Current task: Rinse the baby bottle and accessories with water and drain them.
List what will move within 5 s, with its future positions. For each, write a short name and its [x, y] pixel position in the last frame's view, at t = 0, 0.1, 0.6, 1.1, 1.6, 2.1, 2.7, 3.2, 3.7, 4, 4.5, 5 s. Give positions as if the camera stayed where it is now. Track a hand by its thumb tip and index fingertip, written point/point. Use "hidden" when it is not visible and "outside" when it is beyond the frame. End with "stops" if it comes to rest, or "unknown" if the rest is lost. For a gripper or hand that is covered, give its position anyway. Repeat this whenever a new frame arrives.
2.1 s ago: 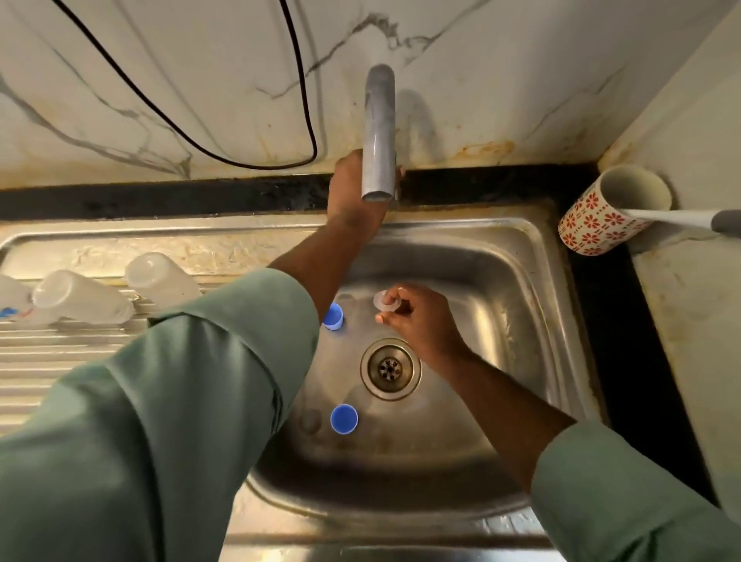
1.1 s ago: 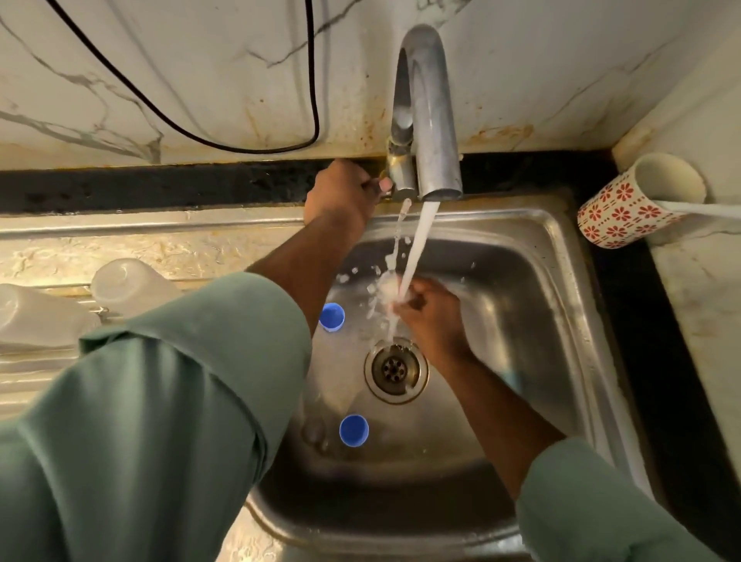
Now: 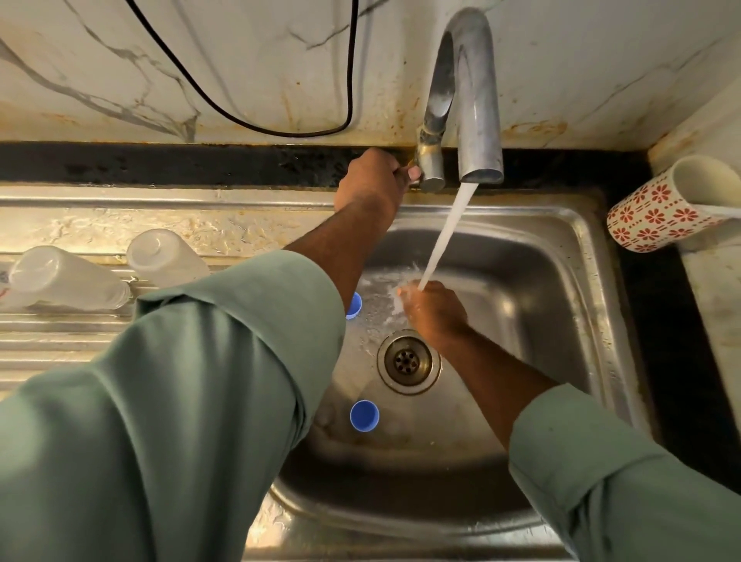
clear silicone bottle nipple: [401, 298] [403, 298] [404, 296] [413, 297] [305, 320] [156, 351] [105, 356] stops
clear silicone bottle nipple: [324, 416] [324, 416] [324, 416] [324, 416] [324, 416] hidden hidden hidden hidden [412, 322] [435, 279] [414, 289]
metal faucet handle: [410, 174] [410, 174] [410, 173] [433, 165] [432, 170] [432, 170] [432, 170] [432, 170] [432, 170] [432, 170] [423, 166] [408, 181]
left hand: [407, 167]/[406, 185] [407, 168]/[405, 184] [404, 169]/[403, 184] [442, 162]/[444, 164] [337, 301]/[346, 277] [84, 430]/[97, 387] [80, 429]/[80, 386] [240, 405]/[252, 393] [288, 362]/[306, 347] [368, 265]/[373, 253] [417, 175]/[417, 182] [405, 180]/[404, 187]
right hand: [408, 286]/[408, 300] [403, 296]/[403, 308] [404, 298]/[405, 296] [413, 297]/[421, 306] [417, 330]/[425, 319] [128, 378]/[125, 351] [57, 375]/[100, 360] [331, 378]/[319, 377] [316, 411]/[320, 415] [404, 332]/[417, 318] [423, 291]/[436, 282] [404, 303]/[408, 286]

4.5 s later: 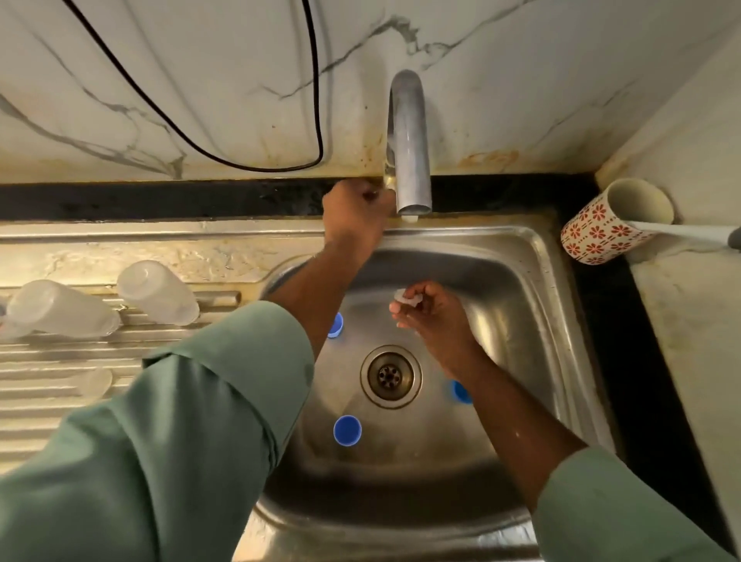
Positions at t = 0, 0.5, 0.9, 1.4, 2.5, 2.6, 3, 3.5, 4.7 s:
clear silicone bottle nipple: [406, 298] [390, 308] [393, 315] [390, 319] [384, 321] [387, 319] [386, 318] [382, 313] [76, 439]
metal faucet handle: [387, 197] [376, 211] [376, 209] [375, 211] [374, 212] [373, 212] [376, 212] [383, 205] [258, 247]
left hand: [381, 206]/[380, 212] [372, 210]/[370, 216] [373, 213]/[370, 219] [376, 209]/[366, 214] [374, 210]/[369, 217] [376, 209]/[369, 218] [372, 210]/[371, 225] [382, 197]/[372, 198] [45, 450]/[62, 423]
right hand: [394, 309]/[405, 300] [379, 321]/[383, 305] [378, 332]/[383, 312] [380, 311]/[377, 314] [376, 322]/[378, 324] [382, 322]/[385, 322] [381, 325]/[386, 323] [380, 314]/[383, 307] [83, 444]/[85, 413]

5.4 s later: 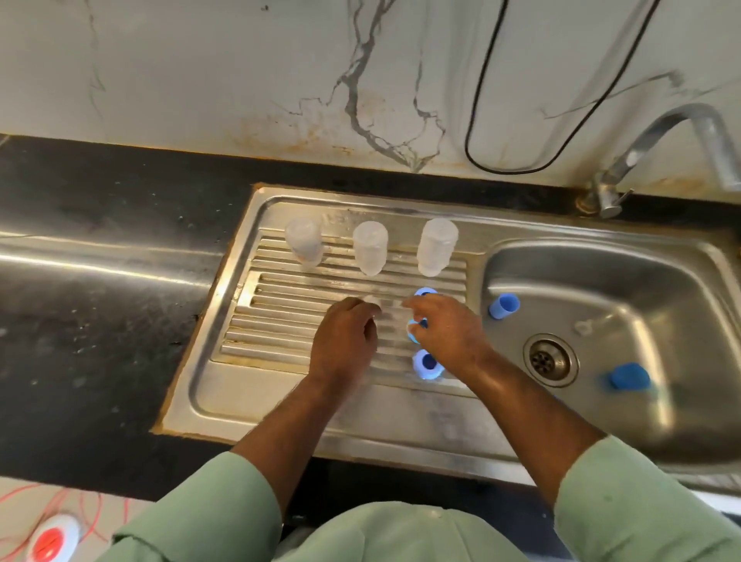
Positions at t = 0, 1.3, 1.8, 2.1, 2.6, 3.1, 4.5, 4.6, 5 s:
clear silicone bottle nipple: [584, 328] [597, 304] [588, 300] [587, 293] [581, 302] stops
metal faucet handle: [616, 199] [587, 209] [601, 209] [602, 209] [604, 209] [602, 209] [597, 210] stops
left hand: [363, 321]/[376, 310] [594, 205]/[584, 218] [596, 208]/[595, 218] [601, 207]/[598, 218] [596, 210]/[599, 219] [595, 211]/[594, 219] [596, 213]/[588, 219] [596, 216]/[586, 221] [595, 213]/[580, 219]
right hand: [417, 322]/[403, 312] [574, 324]/[574, 304] [562, 313]/[564, 300] [562, 302]/[561, 297] [559, 306]/[559, 299] [556, 314]/[563, 297] [560, 306]/[560, 300] [563, 310]/[560, 301] [570, 304]/[560, 301]

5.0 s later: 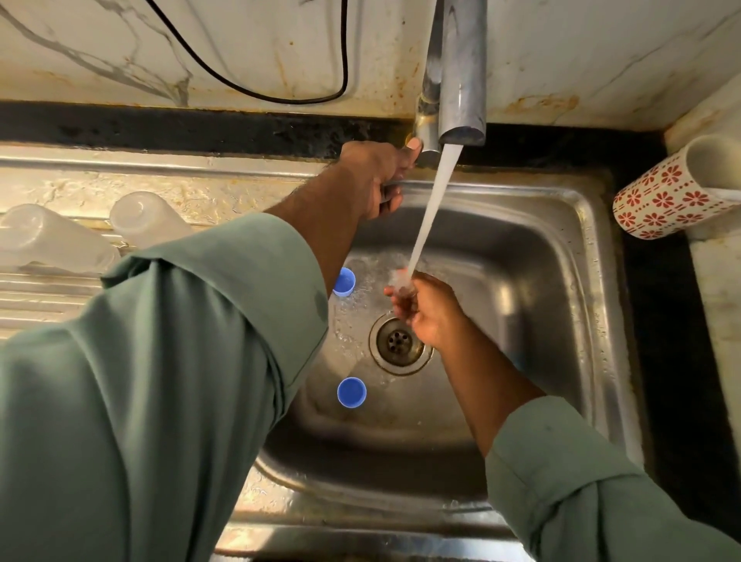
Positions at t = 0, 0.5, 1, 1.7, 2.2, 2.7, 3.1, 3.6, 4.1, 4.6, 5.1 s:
clear silicone bottle nipple: [401, 282] [404, 282] [419, 283] [209, 301] [61, 395] stops
periwinkle blue bottle cap: [351, 392] [351, 392] [351, 392] [351, 392] [351, 392] [351, 392] [351, 392] [361, 370] [412, 292] [403, 288] [384, 286]
metal faucet handle: [410, 155] [416, 141] [426, 144] [426, 144] [426, 144] [426, 144] [426, 144] [426, 144] [415, 148] [405, 152] [407, 153]
left hand: [409, 160]/[400, 167] [424, 136]/[411, 142] [405, 212]/[408, 209] [7, 369]/[22, 353] outside/[18, 378] [6, 422]/[28, 407] [297, 387]/[307, 389] [343, 307]/[343, 314] [439, 142]/[426, 132] [395, 160]/[396, 155] [399, 159]/[399, 155]
right hand: [402, 282]/[394, 277] [399, 282]/[389, 276] [417, 283]/[416, 278] [185, 307]/[201, 291] [43, 407]/[39, 374] [128, 423]/[133, 410] [368, 426]/[355, 373] [352, 390]/[348, 361] [394, 310]/[407, 271] [393, 285]/[402, 264] [398, 272]/[395, 266]

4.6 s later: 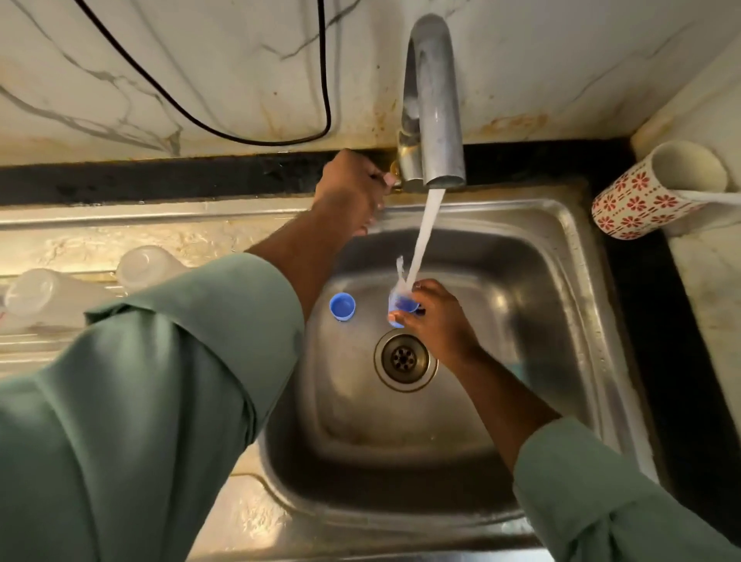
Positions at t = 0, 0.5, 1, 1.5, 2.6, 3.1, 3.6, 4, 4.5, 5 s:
periwinkle blue bottle cap: [403, 308] [385, 309] [400, 301] [395, 294] [391, 294] [394, 299] [415, 325] [349, 313] [20, 371] [33, 364]
metal faucet handle: [391, 182] [393, 182] [395, 182] [393, 181] [394, 182] [397, 176] [410, 173] stops
left hand: [383, 191]/[384, 187] [387, 189]/[387, 186] [390, 193]/[384, 184] [389, 187]/[383, 183] [395, 190]/[385, 181] [385, 179]/[389, 193] [373, 232]/[394, 209] [216, 365]/[217, 343] outside/[1, 422] outside
right hand: [393, 307]/[399, 285] [396, 294]/[392, 287] [393, 279]/[389, 287] [395, 318]/[393, 292] [376, 313]/[378, 273] [382, 307]/[392, 287] [414, 321]/[405, 302] [344, 340]/[331, 309] outside outside

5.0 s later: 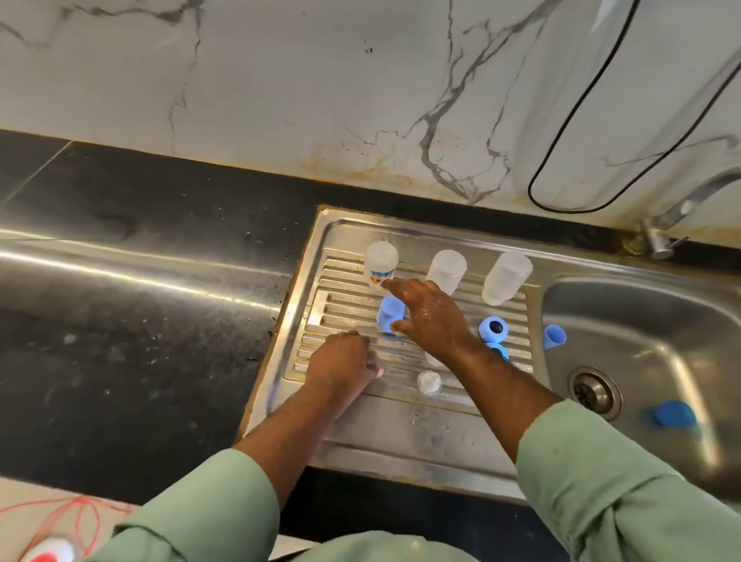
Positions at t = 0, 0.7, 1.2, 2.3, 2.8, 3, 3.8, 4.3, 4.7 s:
periwinkle blue bottle cap: [555, 336] [555, 336] [562, 345] [598, 363] [610, 340] [601, 342] [586, 348] stops
metal faucet handle: [670, 245] [670, 245] [670, 245] [666, 250] [662, 250] [663, 250] [664, 250] [660, 250] [655, 251]
left hand: [384, 367]/[369, 357] [584, 332]/[577, 326] [652, 269]/[628, 255] [654, 248]/[671, 258] [652, 252]/[664, 254] [653, 251]/[664, 253] [659, 251]/[665, 254] [655, 250]/[661, 253] [652, 252]/[652, 258]
right hand: [394, 320]/[388, 280] [598, 345]/[585, 335] [570, 353]/[560, 341] [604, 343]/[598, 343] [609, 310]/[613, 332] [603, 328]/[606, 332] [597, 358]/[589, 343] [598, 352]/[590, 335] [596, 327]/[593, 340]

